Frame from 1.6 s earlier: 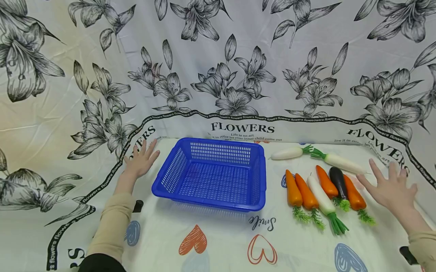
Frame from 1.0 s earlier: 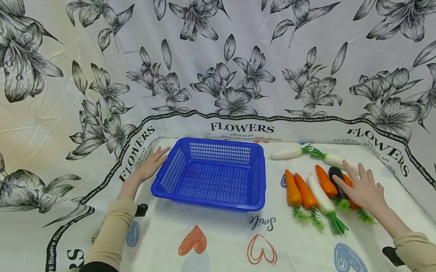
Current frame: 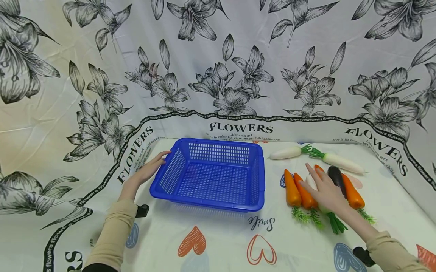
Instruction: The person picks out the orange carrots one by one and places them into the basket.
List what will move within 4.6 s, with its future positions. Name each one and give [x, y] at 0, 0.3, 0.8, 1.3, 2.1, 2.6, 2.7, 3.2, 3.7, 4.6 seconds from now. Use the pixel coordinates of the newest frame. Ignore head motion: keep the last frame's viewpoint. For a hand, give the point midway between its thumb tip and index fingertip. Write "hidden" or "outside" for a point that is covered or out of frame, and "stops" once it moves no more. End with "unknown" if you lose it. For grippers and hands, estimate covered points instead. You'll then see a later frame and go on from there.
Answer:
orange carrot with green leaves: [292, 190] [292, 190] [292, 190] [290, 189] [283, 189] [282, 188] [282, 188] [282, 188] [283, 188] [286, 181]
right hand: [301, 174] [293, 175] [287, 177] [283, 183] [276, 187] [275, 187] [275, 187] [274, 187] [275, 187] [281, 178]

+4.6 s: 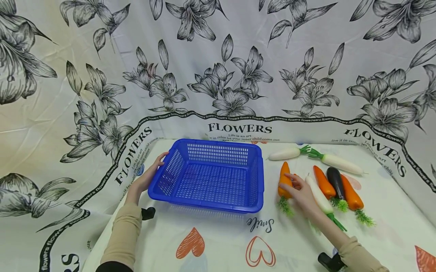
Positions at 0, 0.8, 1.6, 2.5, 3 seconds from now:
orange carrot with green leaves: [285, 182] [278, 175] [264, 171] [244, 166] [234, 168]
right hand: [280, 179] [274, 172] [260, 167] [238, 164] [228, 165]

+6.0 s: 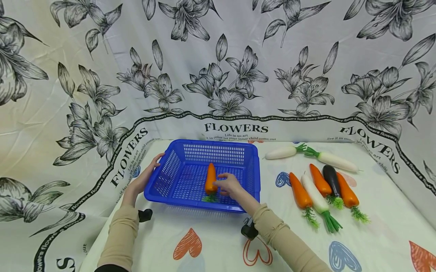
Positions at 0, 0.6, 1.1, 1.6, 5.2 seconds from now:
orange carrot with green leaves: [300, 192] [300, 192] [300, 192] [300, 192] [290, 191]
right hand: [211, 181] [212, 174] [215, 174] [221, 179] [285, 189]

